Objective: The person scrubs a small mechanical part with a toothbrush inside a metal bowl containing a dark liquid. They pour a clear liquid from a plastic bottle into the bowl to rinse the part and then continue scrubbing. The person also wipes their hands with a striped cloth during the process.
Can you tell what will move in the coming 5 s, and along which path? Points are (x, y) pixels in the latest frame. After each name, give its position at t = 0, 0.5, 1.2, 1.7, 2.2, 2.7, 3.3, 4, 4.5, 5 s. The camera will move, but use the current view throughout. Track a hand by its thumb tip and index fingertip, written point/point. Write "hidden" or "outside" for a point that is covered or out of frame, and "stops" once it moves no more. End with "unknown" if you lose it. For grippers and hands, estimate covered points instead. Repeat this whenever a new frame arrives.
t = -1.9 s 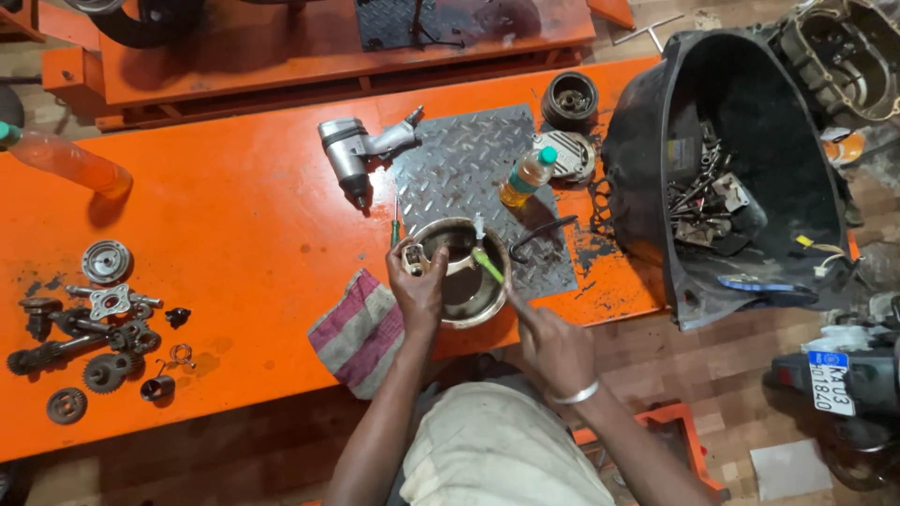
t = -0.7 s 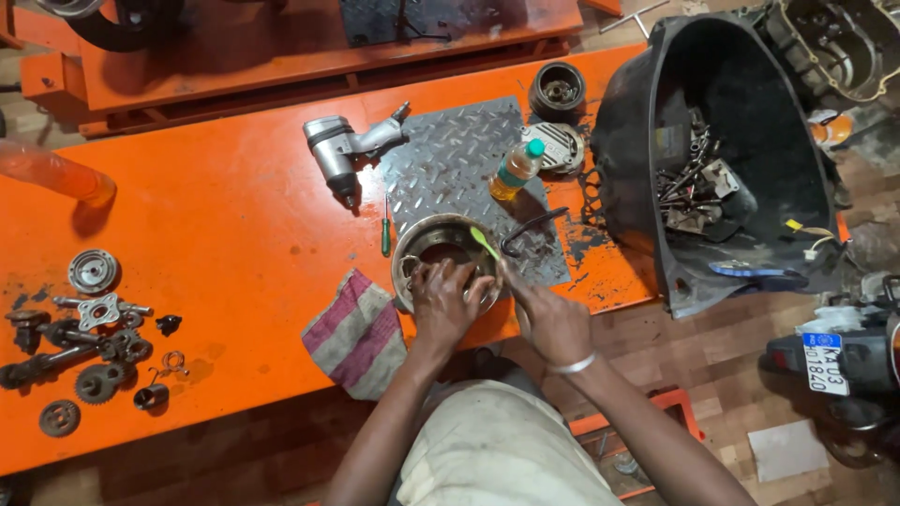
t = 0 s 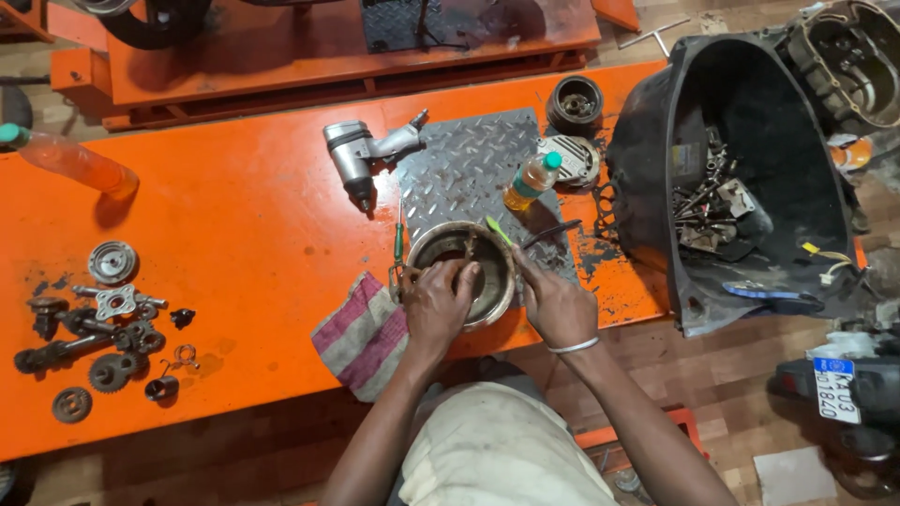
green and pink toothbrush: (508, 242) (494, 272) (485, 246) (488, 259) (485, 253) (487, 261) (491, 258) (477, 248) (483, 279) (493, 265)
metal gear shift shaft with lever and spring: (422, 275) (463, 269) (479, 267) (473, 264) (467, 263) (462, 261) (459, 262) (460, 266) (414, 249) (420, 284)
left hand: (475, 267)/(464, 261) (463, 250)/(469, 233) (478, 250)/(489, 239) (468, 245)/(478, 231) (464, 238)/(472, 225) (448, 233)/(454, 220) (441, 231)/(445, 216) (446, 236)/(448, 220) (411, 238)/(405, 218) (372, 246)/(400, 242)
right hand: (524, 285)/(512, 247) (511, 299)/(505, 283) (510, 300)/(496, 257) (511, 314)/(496, 271) (507, 311)/(497, 266) (508, 322)/(499, 276) (507, 285)/(499, 256) (502, 303)/(490, 265) (501, 304)/(488, 277) (512, 297)/(502, 270)

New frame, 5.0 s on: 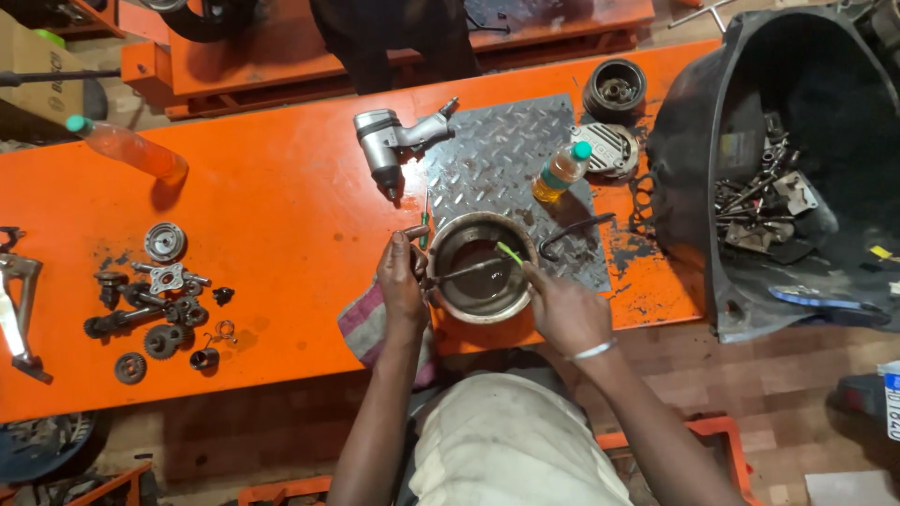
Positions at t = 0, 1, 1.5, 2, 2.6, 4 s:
green and pink toothbrush: (517, 260) (533, 243) (510, 271) (480, 274) (496, 265) (481, 279)
metal gear shift shaft with lever and spring: (442, 275) (471, 292) (461, 320) (472, 312) (476, 298) (480, 308)
left hand: (396, 236)/(424, 233) (403, 255)/(430, 237) (446, 283)/(454, 278) (463, 281)/(469, 264) (465, 268)/(466, 248) (452, 264)/(471, 257)
right hand: (535, 293)/(527, 266) (509, 283)/(512, 287) (530, 297)/(523, 264) (511, 318)/(494, 279) (523, 316)/(505, 276) (510, 322)/(500, 283)

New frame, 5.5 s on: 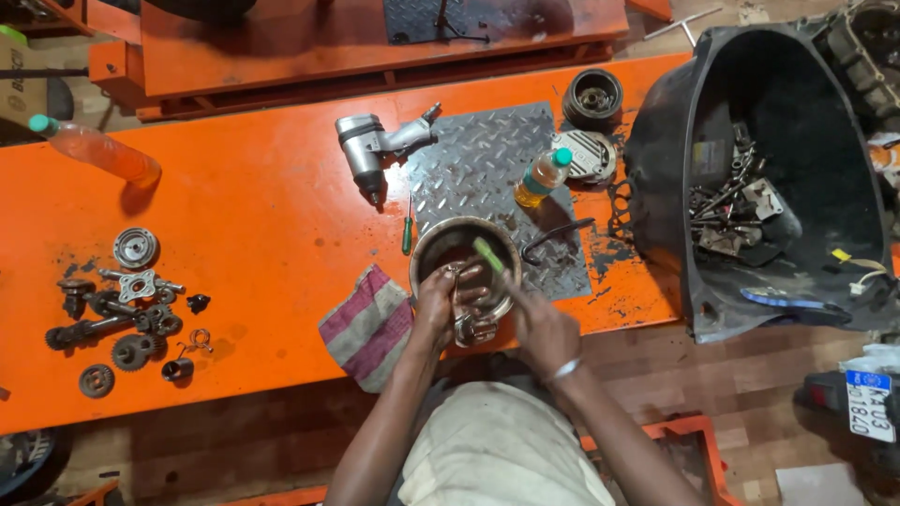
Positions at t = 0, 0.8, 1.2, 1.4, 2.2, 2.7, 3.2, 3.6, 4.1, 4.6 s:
green and pink toothbrush: (496, 266) (498, 286) (484, 297) (494, 298) (506, 300) (493, 280) (484, 279) (498, 311) (481, 300) (484, 299)
metal gear shift shaft with lever and spring: (470, 316) (443, 284) (459, 285) (463, 285) (467, 281) (473, 300) (471, 283) (489, 277) (498, 270) (474, 269)
left hand: (450, 272)/(465, 263) (428, 245)/(447, 234) (450, 242)/(468, 235) (458, 239)/(475, 234) (443, 239)/(460, 237) (453, 263)/(468, 257) (436, 263)/(449, 255) (446, 253)/(449, 249) (444, 250)/(452, 239) (448, 245)/(460, 234)
right hand: (511, 314)/(498, 280) (525, 318)/(509, 295) (518, 333)/(498, 302) (529, 324)/(507, 298) (526, 326)/(513, 297) (511, 309)/(499, 288) (510, 293)/(493, 270) (532, 356)/(515, 319) (507, 349)/(493, 306) (516, 345)/(497, 306)

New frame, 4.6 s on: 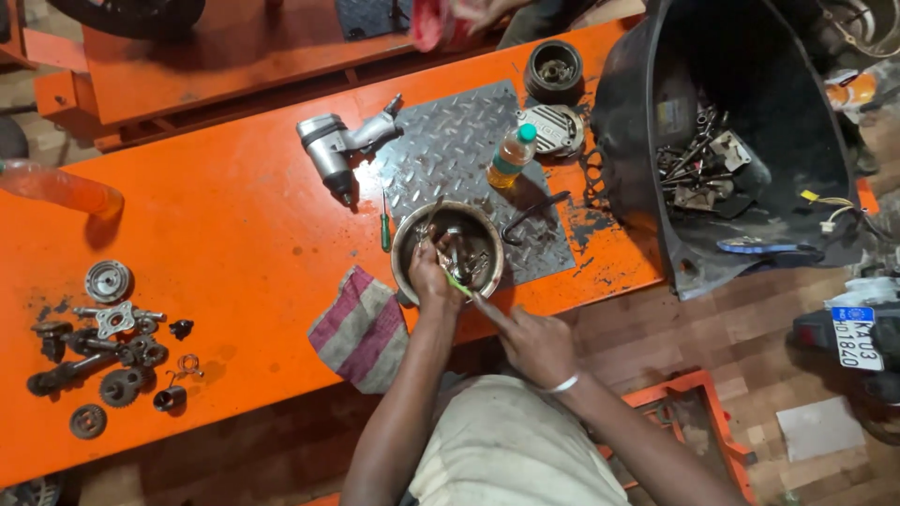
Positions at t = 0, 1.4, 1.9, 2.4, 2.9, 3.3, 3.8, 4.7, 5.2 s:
green and pink toothbrush: (465, 291) (491, 288) (459, 254) (467, 270) (479, 265) (467, 273) (470, 270) (487, 257) (480, 272)
metal gear shift shaft with lever and spring: (456, 261) (436, 284) (427, 284) (448, 272) (437, 273) (426, 269) (443, 271) (444, 259) (445, 260)
left hand: (427, 241)/(437, 229) (423, 248)/(435, 243) (428, 248)/(426, 231) (431, 220)/(457, 233) (430, 216)/(448, 228) (423, 233)/(429, 238) (424, 223)/(429, 222) (437, 216)/(454, 224) (433, 209)/(448, 217)
right hand: (503, 332)/(478, 296) (507, 313)/(499, 280) (476, 265)/(464, 248) (505, 297)/(481, 274) (521, 289)/(496, 268) (494, 285)/(478, 274) (499, 313)/(481, 275) (508, 304)/(501, 270) (504, 312)/(496, 274)

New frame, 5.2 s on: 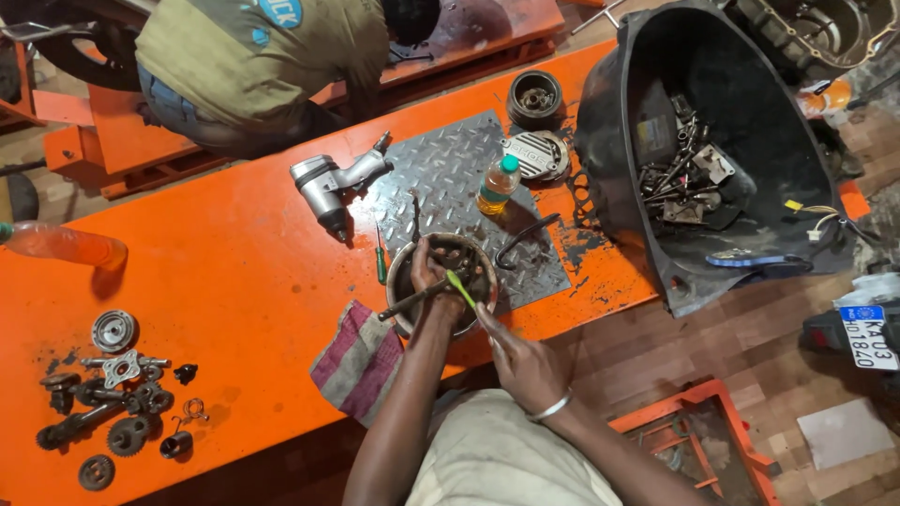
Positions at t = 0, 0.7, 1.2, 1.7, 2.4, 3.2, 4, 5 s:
green and pink toothbrush: (468, 298) (489, 309) (453, 295) (454, 304) (453, 299) (441, 294) (436, 302) (459, 287)
metal gear shift shaft with lever and spring: (436, 288) (445, 279) (439, 276) (421, 289) (424, 301) (393, 300) (400, 279) (386, 285)
left hand: (421, 239)/(436, 246) (436, 244)/(445, 246) (414, 268)/(406, 261) (388, 284)/(389, 285) (389, 290)/(388, 291) (393, 286)/(392, 284) (382, 284)/(397, 272) (358, 281)/(369, 285)
right hand: (495, 337)/(483, 300) (518, 340)/(500, 304) (468, 304)/(463, 302) (491, 344)/(468, 306) (481, 331)/(464, 296) (462, 329)/(450, 294) (472, 332)/(452, 299) (485, 326)/(469, 290)

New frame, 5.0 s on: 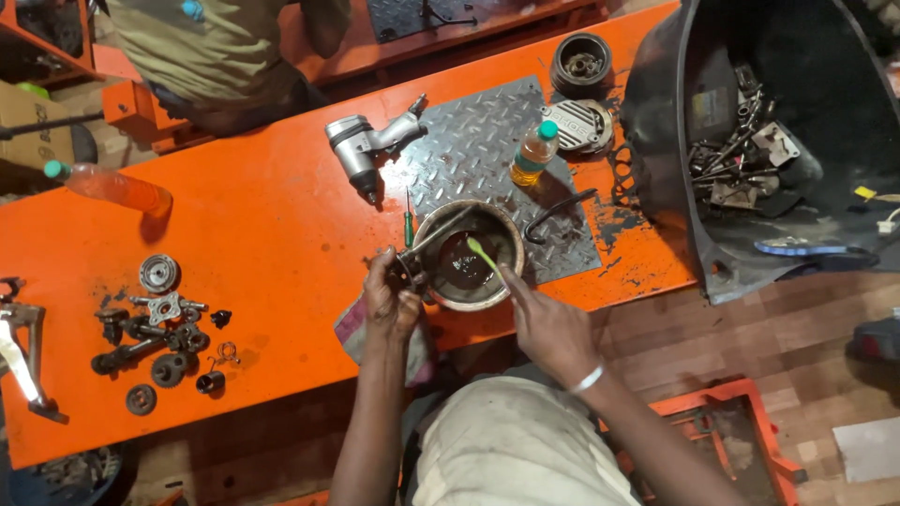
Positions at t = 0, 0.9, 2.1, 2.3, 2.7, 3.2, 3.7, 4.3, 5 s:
green and pink toothbrush: (489, 263) (490, 265) (452, 266) (463, 270) (468, 273) (483, 266) (493, 258) (491, 255) (481, 257)
metal gear shift shaft with lever and spring: (416, 254) (419, 271) (421, 243) (418, 253) (403, 261) (399, 258) stops
left hand: (388, 248)/(399, 253) (394, 268)/(405, 267) (376, 230)/(400, 223) (366, 241)/(394, 235) (343, 258)/(371, 254) (337, 254)/(359, 263) (334, 250)/(358, 252) (333, 239)/(356, 246) (337, 235)/(370, 233)
right hand: (514, 304)/(500, 266) (509, 292)/(494, 266) (479, 307)/(463, 263) (486, 312)/(472, 268) (489, 315)/(479, 274) (497, 275)/(490, 266) (505, 291)/(492, 263) (510, 282)/(497, 260) (498, 275)/(485, 257)

